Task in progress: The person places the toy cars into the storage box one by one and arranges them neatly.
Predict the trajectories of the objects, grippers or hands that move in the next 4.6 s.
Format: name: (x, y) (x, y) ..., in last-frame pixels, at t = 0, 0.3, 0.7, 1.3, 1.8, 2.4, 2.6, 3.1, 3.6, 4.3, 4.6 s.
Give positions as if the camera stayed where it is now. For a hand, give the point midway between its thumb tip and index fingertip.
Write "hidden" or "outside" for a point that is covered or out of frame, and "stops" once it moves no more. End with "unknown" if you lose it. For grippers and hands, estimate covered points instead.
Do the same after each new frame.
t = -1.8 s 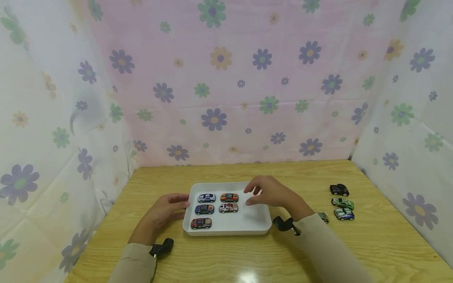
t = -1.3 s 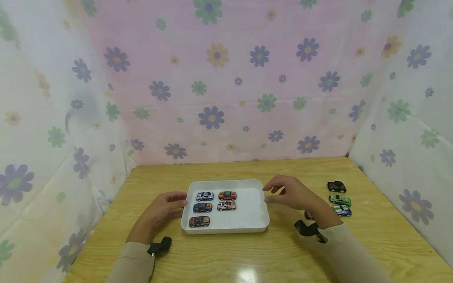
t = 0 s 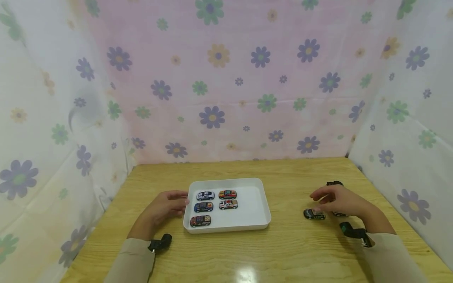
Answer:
black and green toy race car: (314, 214) (314, 214) (314, 214) (313, 214) (311, 214) (308, 214) (305, 214) (303, 214) (301, 214) (299, 208) (297, 204)
right hand: (309, 201) (315, 205) (315, 209) (314, 212) (312, 214) (308, 214) (306, 214) (302, 214) (300, 213) (299, 207) (297, 204)

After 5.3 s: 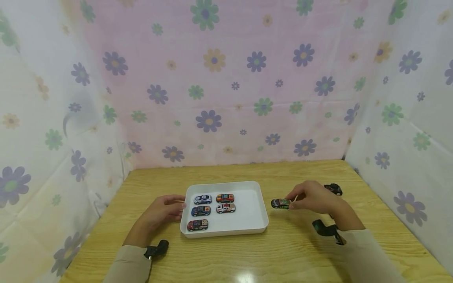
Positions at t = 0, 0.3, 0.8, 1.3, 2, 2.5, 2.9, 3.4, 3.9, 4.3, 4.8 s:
black and green toy race car: (281, 204) (276, 204) (266, 205) (257, 206) (243, 211) (236, 215) (232, 217) (229, 219) (227, 221) stops
right hand: (282, 203) (278, 204) (267, 205) (258, 205) (244, 210) (236, 214) (232, 215) (229, 217) (228, 220) stops

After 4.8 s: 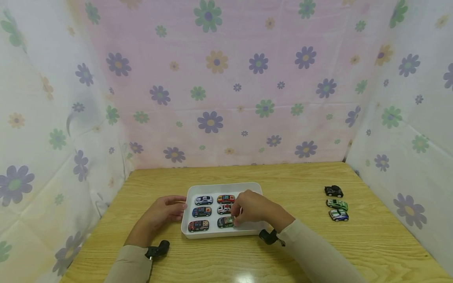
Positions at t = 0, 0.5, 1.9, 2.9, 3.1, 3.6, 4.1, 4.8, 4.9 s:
black toy armored vehicle: (333, 191) (333, 191) (333, 191) (333, 191) (332, 191) (331, 192) (327, 191) (322, 191) (322, 191)
right hand: (229, 222) (236, 215) (291, 184) (327, 182) (328, 184) (330, 188) (325, 189) (318, 189) (318, 189)

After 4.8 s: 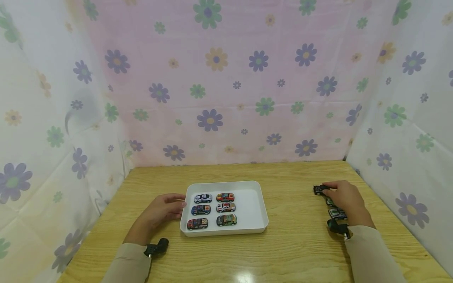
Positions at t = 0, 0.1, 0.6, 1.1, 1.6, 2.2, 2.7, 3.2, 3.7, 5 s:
black toy armored vehicle: (322, 190) (322, 190) (319, 185) (310, 183) (298, 171) (279, 164) (269, 172) (263, 173) (255, 180) (251, 196)
right hand: (318, 188) (318, 188) (315, 183) (307, 181) (295, 169) (277, 163) (266, 171) (260, 173) (252, 179) (246, 194)

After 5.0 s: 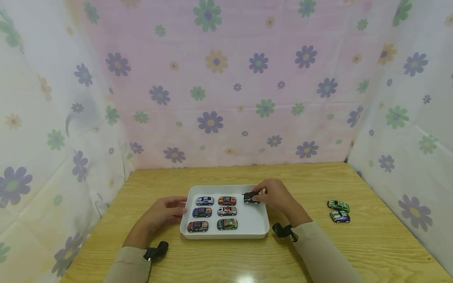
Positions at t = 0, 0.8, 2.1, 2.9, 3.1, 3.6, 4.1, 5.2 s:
right hand: (247, 196) (247, 197) (255, 192) (291, 190) (305, 190) (333, 194) (340, 198) (341, 203)

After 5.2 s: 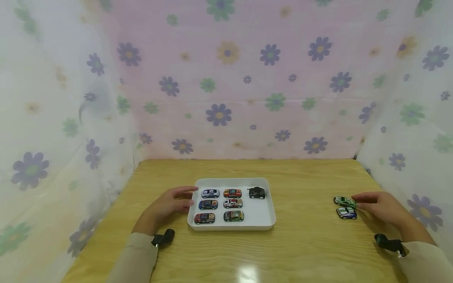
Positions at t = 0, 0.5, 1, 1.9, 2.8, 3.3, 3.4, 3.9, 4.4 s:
light green and white toy car: (345, 202) (345, 202) (344, 202) (341, 199) (321, 192) (310, 189) (307, 189) (295, 189) (281, 191)
right hand: (348, 201) (347, 202) (346, 202) (343, 198) (322, 191) (311, 188) (309, 189) (296, 189) (282, 191)

